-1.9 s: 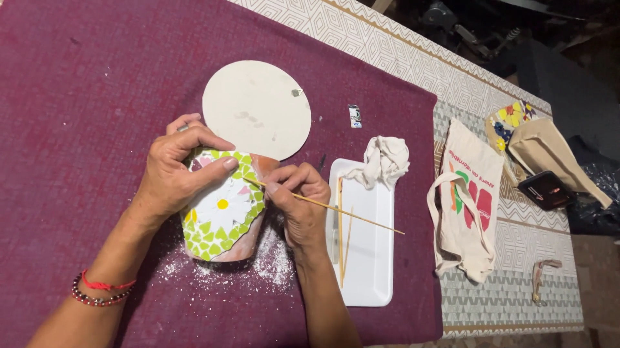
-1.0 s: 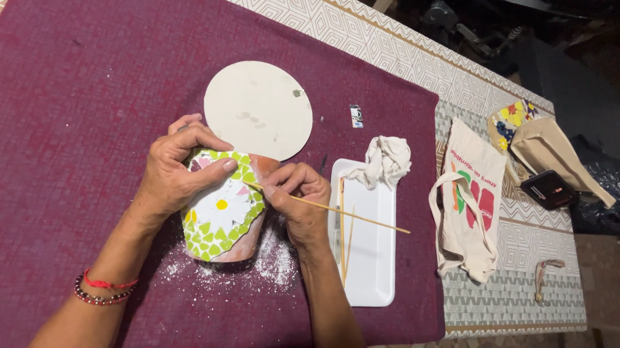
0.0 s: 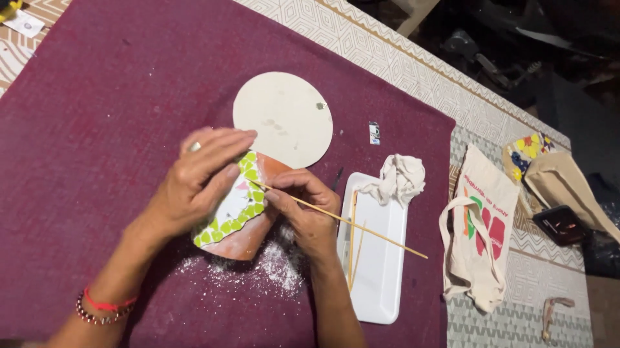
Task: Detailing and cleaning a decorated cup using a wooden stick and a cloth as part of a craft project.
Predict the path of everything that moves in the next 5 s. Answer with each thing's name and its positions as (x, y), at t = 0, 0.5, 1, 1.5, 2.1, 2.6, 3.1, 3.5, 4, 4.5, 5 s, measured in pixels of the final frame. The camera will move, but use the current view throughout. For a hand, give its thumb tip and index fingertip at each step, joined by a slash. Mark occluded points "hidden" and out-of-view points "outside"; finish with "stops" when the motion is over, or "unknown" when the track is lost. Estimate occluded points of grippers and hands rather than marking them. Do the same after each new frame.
mosaic-decorated terracotta cup: (242, 205) (229, 201) (230, 200) (231, 201) (232, 200) (233, 200) (234, 200) stops
long wooden skewer: (342, 219) (336, 167) (340, 183) (340, 180) (340, 181) (346, 176) (348, 175) (348, 191) (354, 197) (348, 206) (343, 208)
left hand: (237, 166)/(253, 141) (246, 206)/(249, 162) (246, 205)/(249, 164) (249, 206)/(249, 164) (248, 205)/(251, 164) (249, 205)/(252, 163) (249, 204)/(253, 164) (249, 204)/(253, 163) (250, 203)/(253, 164) (250, 204)/(254, 163) (248, 209)/(232, 131)
right hand: (267, 193)/(278, 186) (267, 176)/(287, 173) (273, 180)/(293, 185) (276, 181)/(297, 185) (275, 181)/(297, 184) (280, 179)/(302, 183) (290, 177)/(308, 181) (289, 181)/(305, 189) (291, 187)/(307, 193) (285, 183)/(300, 191) (285, 182)/(296, 187)

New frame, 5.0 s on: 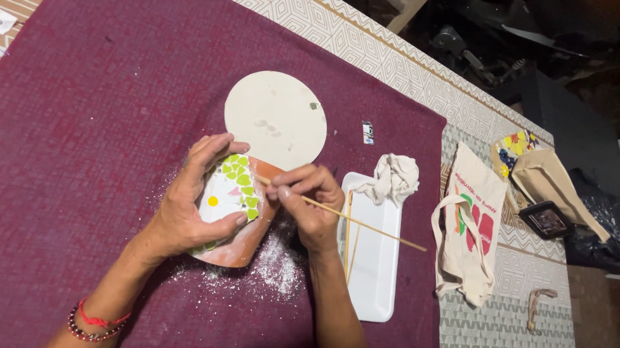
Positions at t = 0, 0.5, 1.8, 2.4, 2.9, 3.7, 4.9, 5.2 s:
mosaic-decorated terracotta cup: (234, 209) (236, 211) (235, 209) (238, 211) (239, 211) (240, 213) (248, 216) (250, 217)
long wooden skewer: (342, 215) (346, 214) (266, 273) (267, 285) (274, 291) (271, 286) (283, 294) (285, 293)
left hand: (245, 217)/(226, 138) (248, 218)/(233, 144) (245, 216)/(228, 142) (250, 219)/(233, 144) (251, 217)/(239, 148) (225, 213)/(235, 148) (229, 220)/(239, 154) (234, 221)/(242, 155)
right hand: (282, 189)/(294, 194) (282, 182)/(295, 190) (274, 233)/(265, 224) (271, 243)/(268, 236) (272, 255)/(273, 248) (272, 244)/(273, 232) (282, 262)/(284, 245) (285, 256)/(285, 238)

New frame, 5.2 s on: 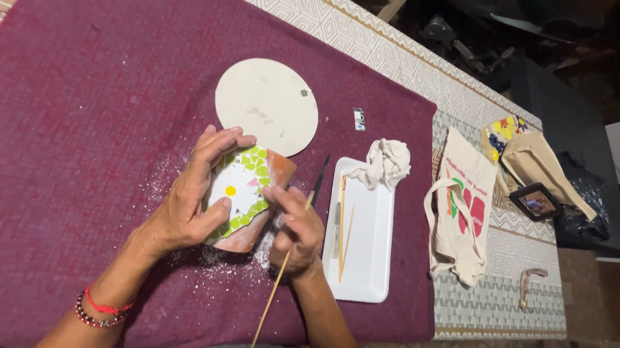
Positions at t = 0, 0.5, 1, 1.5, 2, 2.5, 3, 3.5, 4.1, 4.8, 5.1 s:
long wooden skewer: (281, 271) (326, 236) (333, 216) (334, 204) (334, 204) (332, 200) (335, 197) (339, 196) (336, 196) (340, 212) (323, 242)
left hand: (228, 203)/(234, 136) (229, 201)/(236, 137) (243, 193)/(235, 137) (234, 195)/(233, 137) stops
right hand: (280, 236)/(280, 219) (313, 206)/(314, 169) (282, 195)/(283, 189) (282, 196)/(298, 198) (281, 197)/(298, 201) (277, 194)/(293, 198) (278, 195)/(297, 199) (281, 192)/(301, 195) (281, 194)/(300, 197) (282, 200)/(299, 206) (271, 215)/(288, 225)

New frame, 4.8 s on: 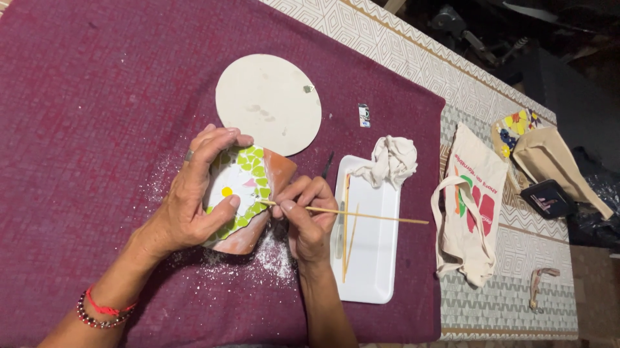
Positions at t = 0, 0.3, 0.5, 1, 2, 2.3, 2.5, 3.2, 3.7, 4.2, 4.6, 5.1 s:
mosaic-decorated terracotta cup: (242, 198) (241, 198) (240, 198) (240, 197) (240, 200) (239, 201) (243, 202) (254, 206) (255, 206) (256, 207) (255, 211) (254, 212)
long wooden skewer: (343, 213) (325, 244) (325, 250) (323, 246) (306, 286) (310, 288) (321, 284) (324, 274) (321, 280) (318, 280) (318, 284) (316, 289)
left hand: (237, 196)/(234, 139) (235, 196)/(232, 138) (235, 196)/(233, 137) (234, 196)/(232, 136) (235, 192)/(232, 135) (235, 192)/(232, 136) (243, 197)/(242, 140) (263, 207)/(252, 143) (264, 207)/(254, 145) (264, 208)/(260, 147) (259, 206)/(263, 155) (259, 206)/(263, 153)
right hand: (283, 200)/(301, 207) (272, 216)/(289, 226) (273, 222)/(284, 230) (266, 224)/(281, 232) (252, 232)/(267, 252) (250, 232)/(270, 255) (257, 236)/(275, 256) (265, 241)/(282, 257) (263, 245)/(279, 263) (259, 248)/(275, 264) (266, 248)/(282, 264) (262, 250)/(279, 268)

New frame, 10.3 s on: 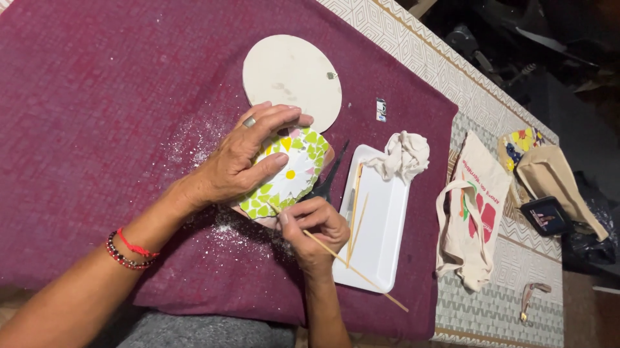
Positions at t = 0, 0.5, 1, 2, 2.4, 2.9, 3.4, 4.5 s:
mosaic-decorated terracotta cup: (282, 175) (279, 175) (280, 177) (278, 176) (280, 175) (281, 173) (282, 175) (303, 187)
long wooden skewer: (339, 258) (332, 255) (341, 258) (334, 260) (334, 260) (335, 258) (331, 270) (386, 201)
left hand: (287, 159)/(298, 112) (285, 158)/(295, 110) (287, 160)/(297, 113) (281, 153)/(294, 108) (282, 153)/(294, 107) (284, 159)/(281, 96) (287, 159)/(282, 97) (303, 197)/(338, 178)
right hand: (282, 212)/(298, 230) (273, 213)/(288, 230) (281, 215)/(296, 231) (276, 209)/(288, 225) (278, 209)/(287, 224) (280, 205)/(291, 219) (282, 206)/(289, 223) (341, 195)/(372, 180)

